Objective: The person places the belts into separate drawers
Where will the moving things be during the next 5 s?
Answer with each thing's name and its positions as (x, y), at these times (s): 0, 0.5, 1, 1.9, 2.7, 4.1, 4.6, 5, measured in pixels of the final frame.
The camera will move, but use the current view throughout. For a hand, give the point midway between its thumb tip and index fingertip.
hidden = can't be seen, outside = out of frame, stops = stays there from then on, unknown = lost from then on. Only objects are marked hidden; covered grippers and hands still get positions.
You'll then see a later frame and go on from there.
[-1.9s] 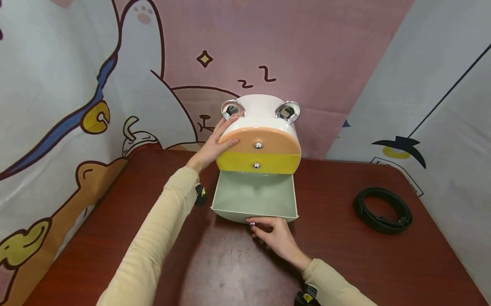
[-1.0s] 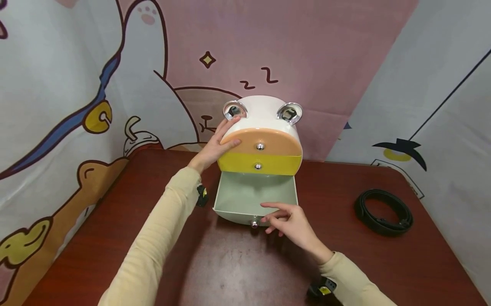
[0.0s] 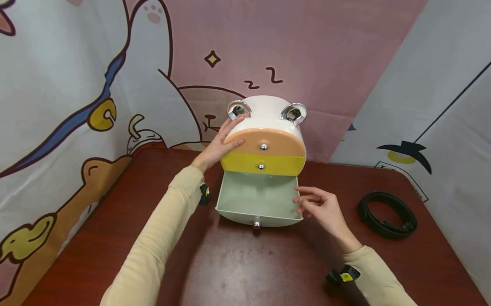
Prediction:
coiled black belt: (387, 214) (387, 214) (387, 214) (387, 214) (387, 214) (387, 215) (380, 216) (366, 216)
right hand: (304, 195) (318, 193) (338, 189) (373, 197) (406, 202) (413, 205) (404, 206) (389, 204)

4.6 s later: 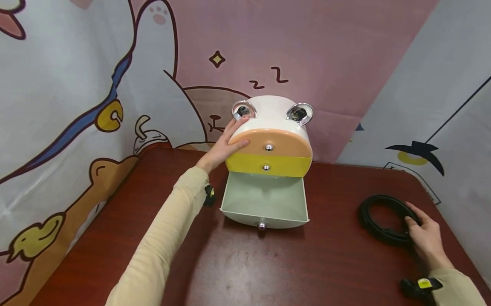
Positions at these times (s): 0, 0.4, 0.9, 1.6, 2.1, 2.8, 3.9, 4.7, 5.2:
coiled black belt: (389, 219) (374, 219) (357, 219) (351, 211) (346, 206) (326, 199) (311, 199) (292, 196) (289, 196)
right hand: (415, 209) (398, 206) (378, 202) (374, 193) (368, 186) (347, 179) (330, 181) (313, 179) (310, 179)

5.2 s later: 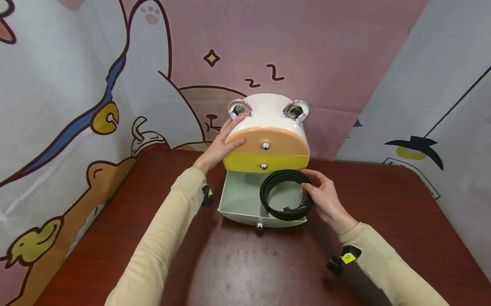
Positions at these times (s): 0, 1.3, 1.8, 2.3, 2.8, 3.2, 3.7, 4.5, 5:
coiled black belt: (287, 195) (266, 197) (261, 198) (259, 195) (259, 191) stops
right hand: (308, 177) (279, 183) (277, 194) (273, 191) (272, 199) (269, 215) (265, 229) (261, 231) (261, 229)

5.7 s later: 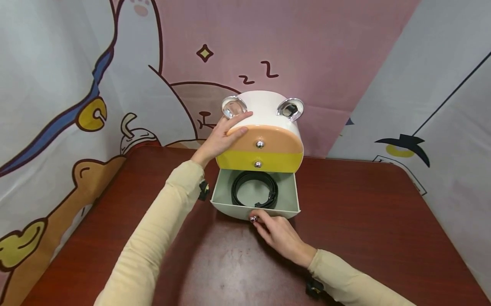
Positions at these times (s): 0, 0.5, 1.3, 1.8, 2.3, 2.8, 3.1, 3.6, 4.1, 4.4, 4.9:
pale green drawer: (255, 196) (257, 191) (257, 188) (258, 186) (258, 185) (258, 182) (258, 180) stops
right hand: (257, 221) (260, 211) (260, 205) (261, 202) (261, 199) (261, 192) (261, 189) (260, 184) stops

